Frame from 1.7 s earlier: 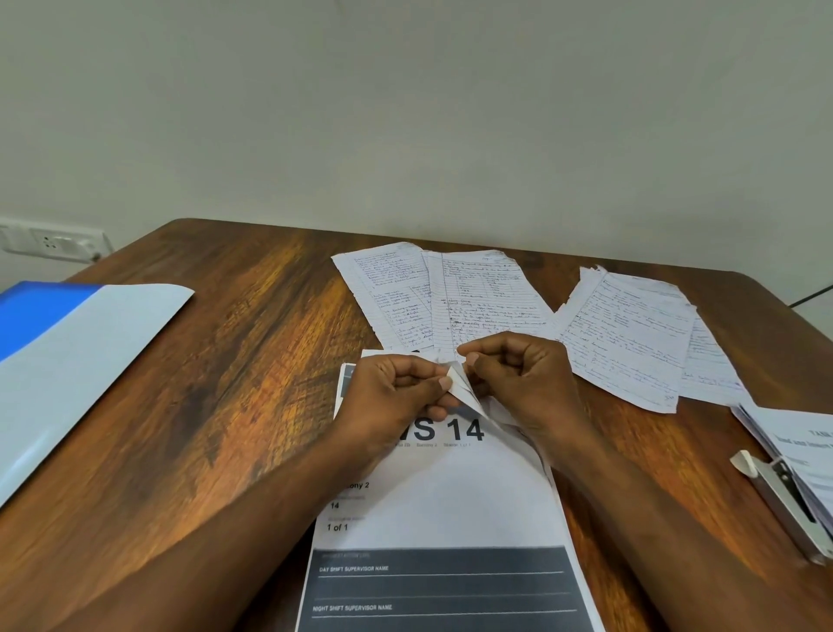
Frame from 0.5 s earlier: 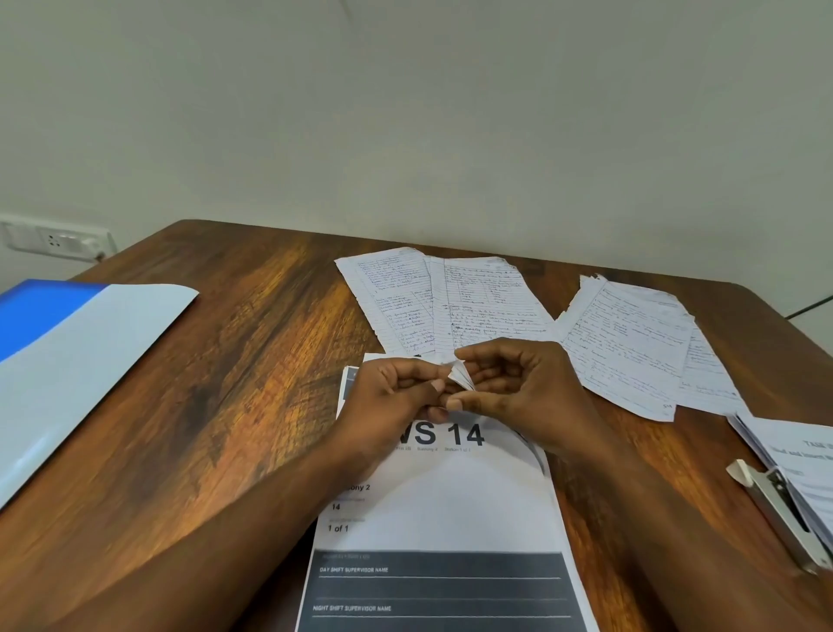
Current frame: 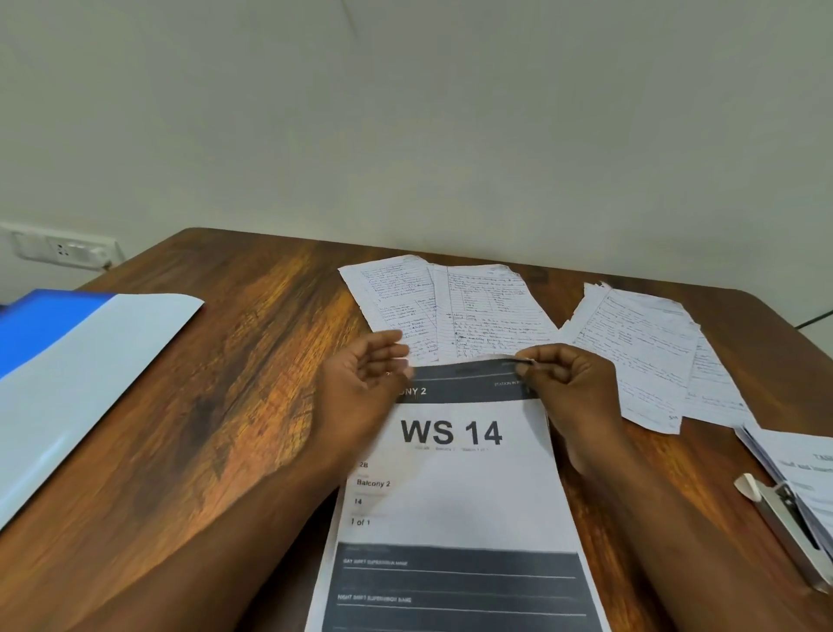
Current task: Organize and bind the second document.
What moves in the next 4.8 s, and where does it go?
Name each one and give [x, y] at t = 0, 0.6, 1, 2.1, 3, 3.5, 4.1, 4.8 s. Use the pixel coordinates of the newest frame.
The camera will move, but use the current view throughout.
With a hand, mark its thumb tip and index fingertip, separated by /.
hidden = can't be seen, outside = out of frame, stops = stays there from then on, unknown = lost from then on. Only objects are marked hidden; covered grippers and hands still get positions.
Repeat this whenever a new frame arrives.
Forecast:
printed WS 14 document stack: [456, 495] [474, 473] [473, 448] [475, 362] [488, 332] [509, 342] [511, 396] [496, 371]
left hand: [411, 374]/[399, 338] [418, 383]/[395, 343] [404, 380]/[408, 357] [430, 361]/[422, 332] [425, 385]/[416, 354] [405, 378]/[411, 340] [384, 339]/[425, 306] [401, 379]/[389, 347]
right hand: [519, 364]/[521, 354] [547, 356]/[550, 346] [517, 361]/[517, 345] [515, 352]/[547, 334] [512, 380]/[555, 362] [584, 337]/[591, 312] [603, 341]/[593, 305] [580, 396]/[586, 367]

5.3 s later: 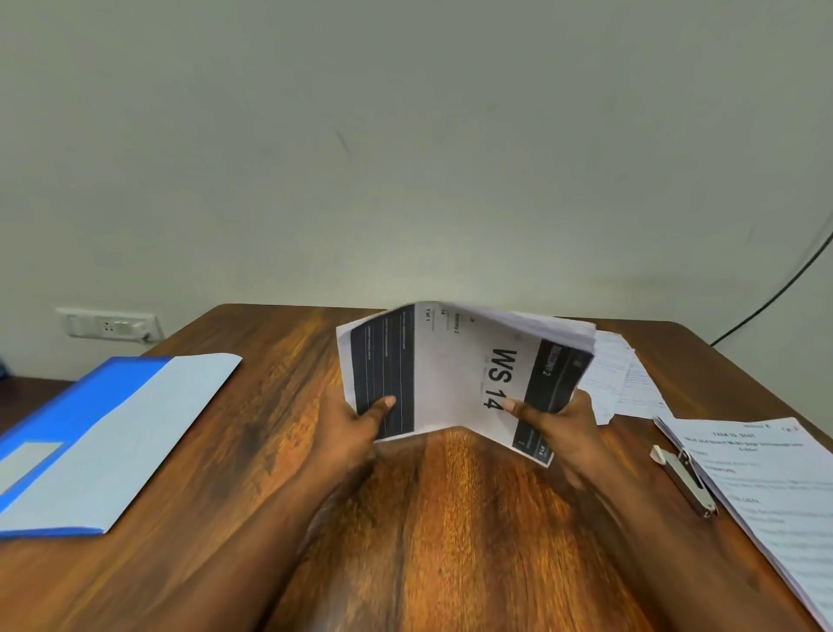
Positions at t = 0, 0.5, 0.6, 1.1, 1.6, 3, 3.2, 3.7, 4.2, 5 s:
printed WS 14 document stack: [458, 373] [453, 380] [448, 379] [430, 402] [428, 426] [427, 428] [426, 428] [426, 428] [424, 431] [420, 433]
small metal stapler: [686, 480] [686, 480] [686, 480] [686, 480] [686, 480] [669, 461] [667, 462] [569, 484] [557, 483] [549, 477]
left hand: [389, 398]/[374, 378] [386, 412]/[374, 389] [382, 410]/[370, 388] [376, 426]/[357, 401] [417, 446]/[389, 377] [507, 462]/[502, 471] [507, 464]/[501, 472] [503, 466]/[498, 474] [506, 468]/[502, 472] [515, 470]/[520, 457]
right hand: [503, 404]/[517, 378] [494, 427]/[514, 400] [493, 427]/[508, 401] [524, 457]/[526, 448] [522, 465]/[529, 455] [649, 458]/[680, 453] [666, 463]/[685, 461] [558, 464]/[565, 468] [550, 467]/[547, 471] [539, 457]/[538, 465]

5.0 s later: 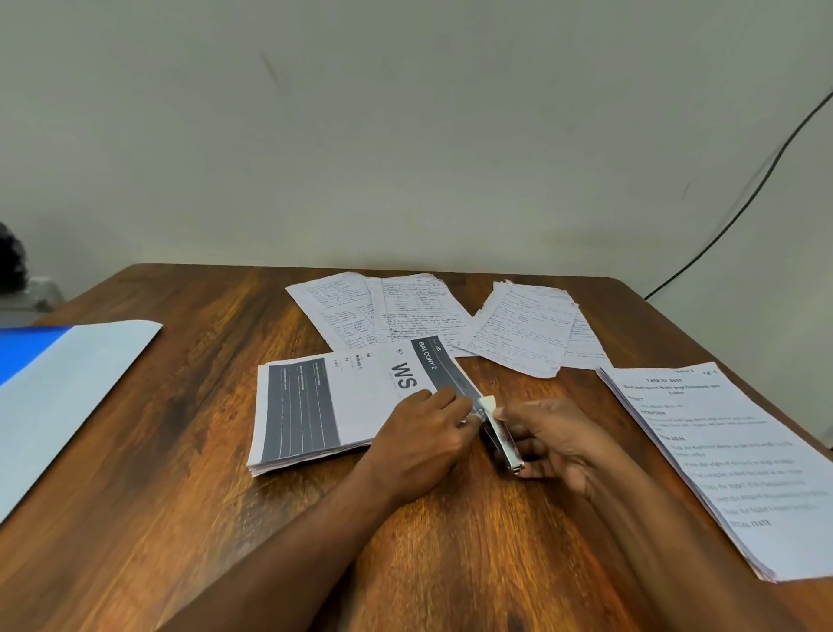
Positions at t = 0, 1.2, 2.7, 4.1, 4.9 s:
small metal stapler: [501, 434] [506, 415] [495, 433] [493, 437] [497, 440]
left hand: [467, 429]/[472, 415] [472, 426]/[489, 403] [457, 422]/[454, 429] [461, 420]/[474, 398] [451, 418]/[449, 434]
right hand: [491, 414]/[490, 422] [498, 393]/[497, 406] [480, 423]/[479, 429] [472, 390]/[470, 421] [476, 392]/[474, 421]

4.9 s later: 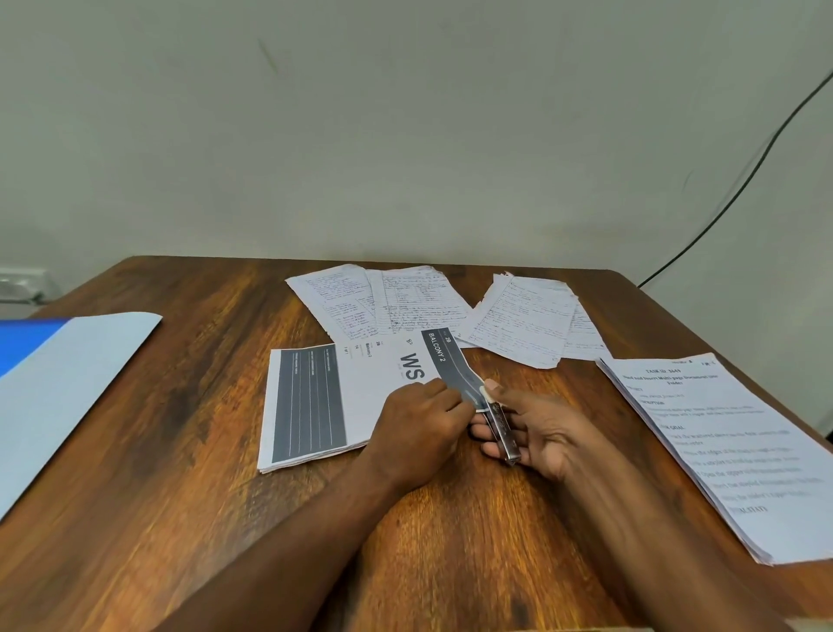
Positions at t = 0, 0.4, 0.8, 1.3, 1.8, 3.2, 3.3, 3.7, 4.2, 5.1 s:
printed WS 14 document stack: [374, 391] [373, 390] [373, 389] [371, 390] [378, 390] [377, 389] [378, 388] [383, 393] [447, 400] [455, 409]
small metal stapler: [500, 429] [500, 425] [502, 425] [500, 426] [507, 422] [572, 405] [576, 406] [595, 410] stops
left hand: [454, 408]/[453, 423] [453, 410]/[451, 424] [451, 416]/[455, 414] [444, 419]/[445, 425] [448, 421]/[448, 425] [448, 415]/[452, 410] [448, 414]/[451, 411] [460, 411]/[453, 415] [422, 375]/[402, 342] [390, 364]/[391, 354]
right hand: [479, 382]/[477, 410] [477, 382]/[475, 407] [478, 383]/[480, 406] [477, 386]/[479, 407] [480, 385]/[482, 405] [534, 389]/[571, 369] [514, 385]/[548, 390] [478, 390]/[489, 399] [548, 366]/[551, 362] [517, 392]/[525, 374]

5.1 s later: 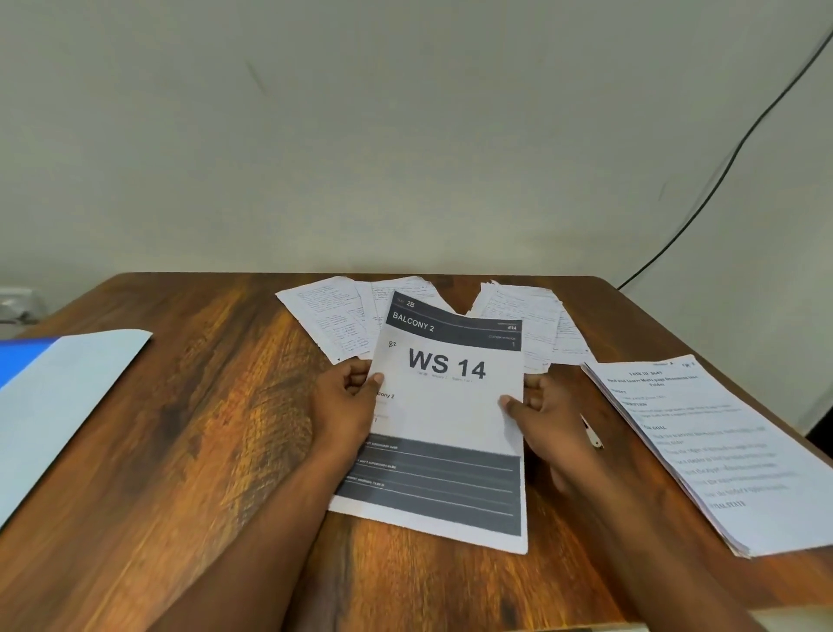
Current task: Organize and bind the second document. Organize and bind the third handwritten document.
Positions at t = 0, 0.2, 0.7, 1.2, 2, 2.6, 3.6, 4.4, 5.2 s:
printed WS 14 document stack: [442, 417] [463, 415] [636, 417] [729, 432] [724, 438] [747, 439] [621, 372] stops
handwritten lined sheet numbered 1: [521, 311] [521, 311] [521, 311] [521, 311] [521, 311] [521, 311] [521, 311] [466, 355] [408, 404]
handwritten sheet with a table: [397, 292] [397, 292] [397, 292] [397, 292] [397, 292] [397, 292] [423, 292] [366, 336] [321, 356]
handwritten lined sheet: [325, 317] [325, 317] [325, 317] [325, 317] [325, 317] [325, 317] [337, 311] [296, 301] [296, 301]
handwritten lined sheet: hidden hidden [380, 366] [380, 366] [380, 366] [380, 366] hidden [404, 296] [395, 293]
left hand: [378, 375]/[378, 365] [391, 381]/[392, 366] [554, 410]/[553, 397] [650, 435]/[641, 412] [662, 446]/[650, 388] [642, 406]/[626, 369] [409, 348]/[382, 341] [371, 357]/[337, 332] [370, 343]/[339, 321]
right hand: [503, 398]/[510, 381] [523, 402]/[521, 387] [683, 370]/[686, 356] [753, 393]/[749, 380] [726, 414]/[747, 403] [644, 385]/[664, 369] [424, 344]/[437, 325] [432, 339]/[467, 318] [386, 393]/[426, 353]

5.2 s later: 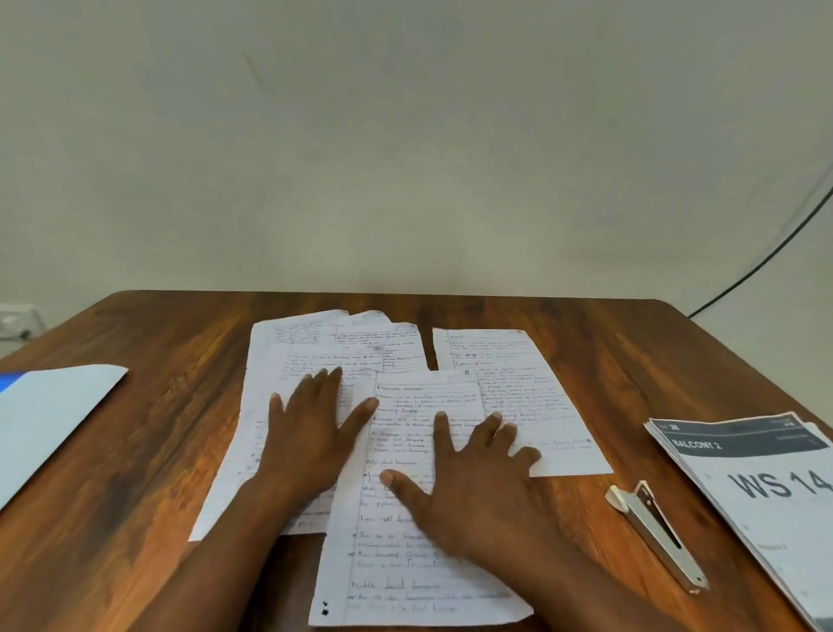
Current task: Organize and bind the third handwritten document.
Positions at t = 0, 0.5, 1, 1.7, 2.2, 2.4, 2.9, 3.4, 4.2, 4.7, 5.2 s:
handwritten lined sheet numbered 1: [419, 495] [407, 503] [392, 485] [394, 486] [384, 497] [383, 496] [383, 493] [386, 493] [385, 492] [386, 488] [383, 499]
densely handwritten lined sheet: [521, 397] [521, 397] [521, 397] [521, 397] [521, 397] [521, 397] [494, 415] [504, 442] [514, 455] [514, 445] [559, 379]
handwritten sheet with a table: [297, 437] [293, 434] [292, 415] stops
left hand: [373, 400]/[340, 363] [379, 411]/[351, 383] [337, 394]/[346, 394] [361, 392]/[332, 347] [377, 392]/[378, 392] [373, 393]/[374, 396] [375, 395]/[376, 394] [375, 397]/[378, 394] [374, 398]/[378, 397] [375, 398]/[379, 397] [377, 391]/[378, 394]
right hand: [391, 472]/[447, 409] [380, 485]/[438, 418] [454, 383]/[469, 373] [442, 380]/[441, 373] [403, 402]/[404, 394] [419, 373]/[421, 371] [438, 389]/[467, 393] [443, 402]/[481, 413] [506, 385]/[544, 371] [525, 363]/[540, 360] [585, 272]/[580, 269]

